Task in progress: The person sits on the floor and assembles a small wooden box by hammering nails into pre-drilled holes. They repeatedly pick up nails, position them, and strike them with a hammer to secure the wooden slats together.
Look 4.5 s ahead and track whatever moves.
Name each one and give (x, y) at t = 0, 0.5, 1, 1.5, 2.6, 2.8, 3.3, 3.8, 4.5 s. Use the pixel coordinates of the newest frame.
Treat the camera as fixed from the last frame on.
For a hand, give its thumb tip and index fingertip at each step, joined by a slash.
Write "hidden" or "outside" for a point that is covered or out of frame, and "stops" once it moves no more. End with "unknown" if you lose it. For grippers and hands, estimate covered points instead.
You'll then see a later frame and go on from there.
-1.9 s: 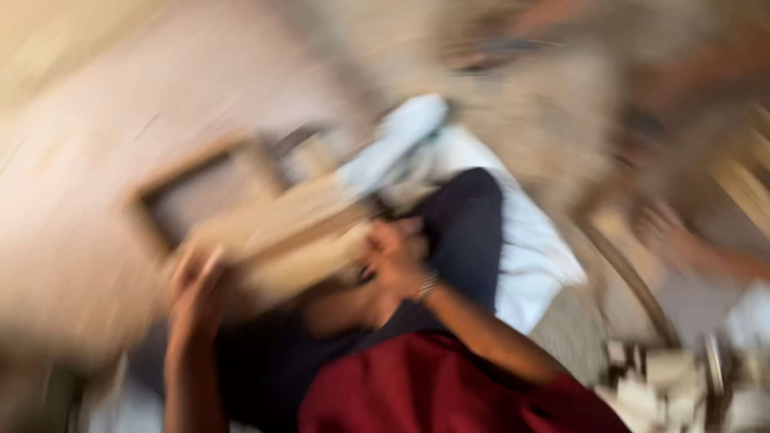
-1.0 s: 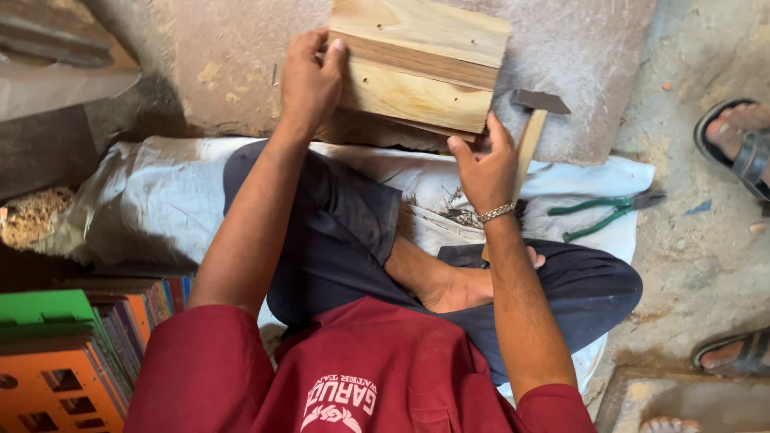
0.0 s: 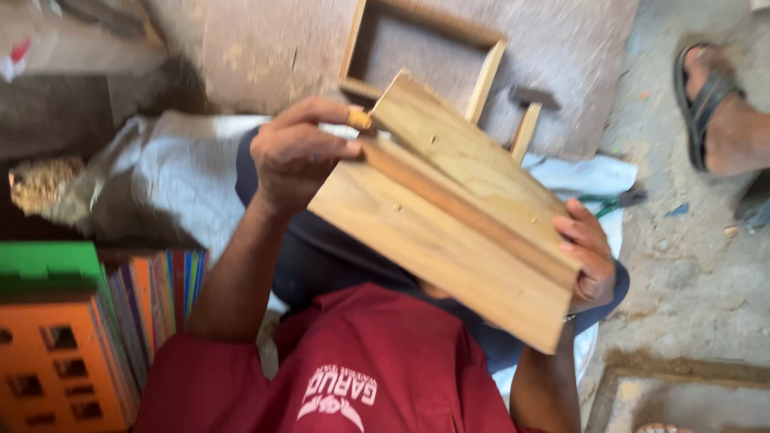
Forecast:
striped wooden slat panel: (455, 210) (439, 236) (436, 234) (429, 116) (420, 57) (417, 55) (420, 53) (430, 48) (436, 47)
left hand: (363, 150)/(358, 149) (356, 186)/(346, 187) (369, 197)/(359, 184) (354, 101)/(351, 85) (348, 47)/(337, 35) (345, 45)/(336, 34) (343, 33)/(337, 20) (346, 28)/(340, 12) (342, 31)/(342, 20)
right hand: (536, 246)/(567, 244) (521, 275)/(554, 287) (519, 274)/(541, 280) (478, 179)/(491, 163) (457, 127)/(486, 88) (456, 121)/(484, 90) (458, 109)/(489, 91) (466, 108)/(497, 96) (485, 97)/(504, 89)

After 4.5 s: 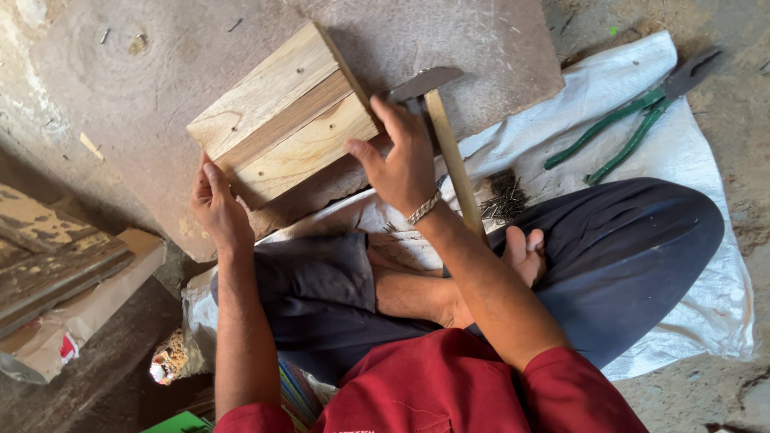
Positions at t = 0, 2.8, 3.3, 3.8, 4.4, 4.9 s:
striped wooden slat panel: (284, 115) (254, 127) (257, 122) (255, 114) (258, 120) (258, 120)
right hand: (345, 143)/(375, 100) (284, 149)/(277, 143) (287, 150)/(282, 140) (295, 180)/(281, 163) (447, 174)/(477, 125) (448, 171)/(478, 113)

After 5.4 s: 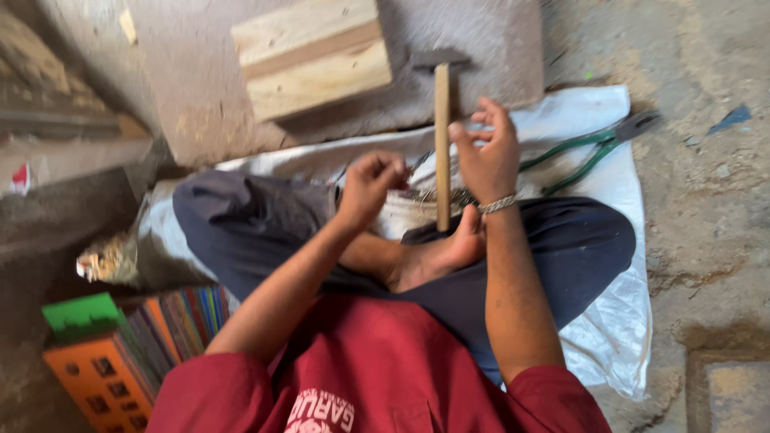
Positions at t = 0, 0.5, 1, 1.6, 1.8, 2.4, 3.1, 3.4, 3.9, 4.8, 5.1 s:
wooden-handled hammer: (442, 138) (442, 138) (442, 138) (455, 134) (461, 135) (433, 32) (393, 29) outside (531, 39) (482, 110) (473, 107)
small metal nail: (405, 176) (383, 115) outside outside outside outside (376, 1) hidden hidden hidden hidden
left hand: (400, 163)/(402, 163) (373, 112)/(377, 97) outside outside outside (382, 4)/outside (386, 6)/outside (372, 10)/outside (365, 0)/outside (356, 4)/outside (432, 191)/(435, 176)
right hand: (452, 125)/(482, 97) (451, 130)/(478, 104) (453, 118)/(477, 92) (442, 143)/(461, 125) (449, 133)/(454, 118) (415, 93)/(429, 41) (390, 73)/(391, 21) (401, 58)/(404, 7) (434, 62)/(444, 3) (460, 117)/(489, 80) (456, 115)/(483, 75)

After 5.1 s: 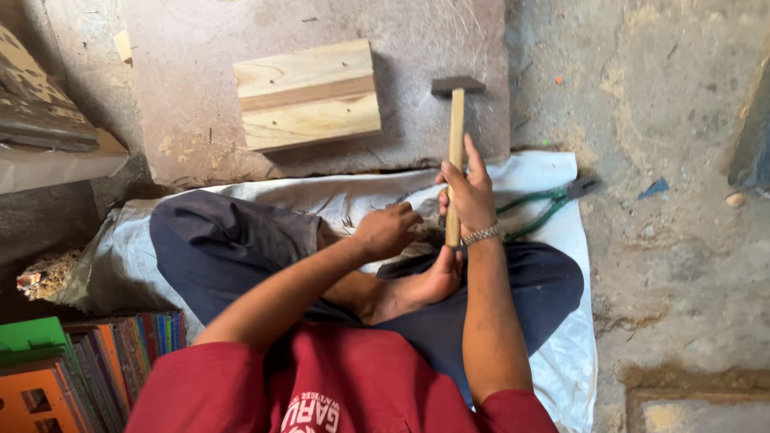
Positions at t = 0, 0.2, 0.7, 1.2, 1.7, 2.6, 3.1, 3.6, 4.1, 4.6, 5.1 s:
wooden-handled hammer: (455, 159) (456, 160) (460, 159) (463, 166) (467, 149) (474, 139) (470, 139) (469, 132) (456, 137) (409, 109) (410, 99)
small metal nail: hidden hidden hidden hidden (418, 217) (377, 103) (378, 69) (384, 68) (387, 73) (381, 76) (382, 77)
left hand: (412, 229)/(415, 215) (415, 238)/(419, 230) (422, 234)/(415, 233) (421, 244)/(418, 235) (419, 217)/(418, 216) (374, 101)/(379, 101) (375, 68)/(376, 64) (381, 68)/(381, 64) (384, 75)/(385, 69) (385, 82)/(365, 44) (385, 83)/(361, 41)
right hand: (445, 164)/(465, 134) (445, 166)/(466, 136) (451, 161)/(472, 133) (456, 161)/(459, 141) (461, 153)/(471, 126) (467, 150)/(481, 124) (466, 151)/(478, 127) (469, 148)/(473, 128) (447, 168)/(465, 137) (413, 155)/(422, 116) (411, 150)/(421, 109)

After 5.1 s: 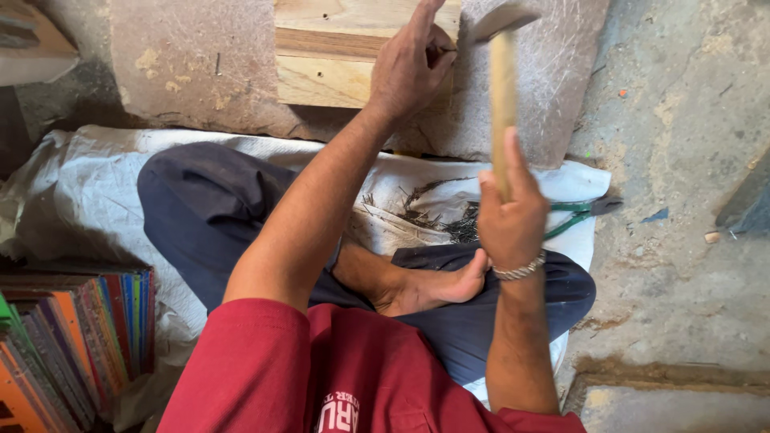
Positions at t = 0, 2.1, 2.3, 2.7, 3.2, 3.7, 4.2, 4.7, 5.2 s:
wooden-handled hammer: (503, 111) (448, 98) (458, 104) (457, 111) (453, 108) (517, 135) (539, 149) (539, 149) (534, 158)
small metal nail: hidden hidden hidden hidden hidden (420, 186) (457, 62) (456, 56) (448, 73)
left hand: (448, 54)/outside (400, 213)/(401, 201) (396, 208)/(399, 196) (396, 201)/(399, 191) (393, 190)/(396, 184) (410, 176)/(421, 161) (448, 60)/(456, 56) (448, 62)/(456, 50) (440, 68)/(451, 59)
right hand: (485, 171)/(516, 129) (431, 143)/(449, 123) (437, 149)/(456, 129) (436, 154)/(449, 137) (431, 155)/(446, 137) (488, 181)/(507, 165) (459, 131)/(478, 104) (431, 116)/(452, 82) (508, 187)/(544, 172)

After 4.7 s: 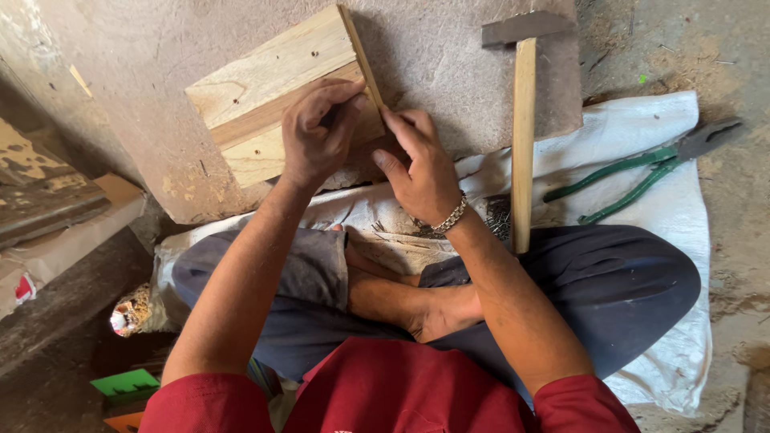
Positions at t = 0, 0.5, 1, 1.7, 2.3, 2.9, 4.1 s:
wooden-handled hammer: (523, 135) (521, 148) (505, 154) (420, 189) (407, 193) (433, 167) (424, 247)
small metal nail: (365, 91) (366, 109) (371, 103) (364, 111) (357, 108) hidden hidden
left hand: (360, 100)/(358, 87) (356, 109)/(362, 96) (368, 107)/(370, 96) (374, 113)/(316, 47) (356, 108)/(308, 48) (338, 91)/(310, 51) unknown
right hand: (373, 154)/(385, 109) (493, 194)/(532, 165) (479, 217)/(506, 169) (408, 264)/(415, 234) (412, 255)/(414, 219) (429, 243)/(439, 208) (412, 290)/(431, 242)

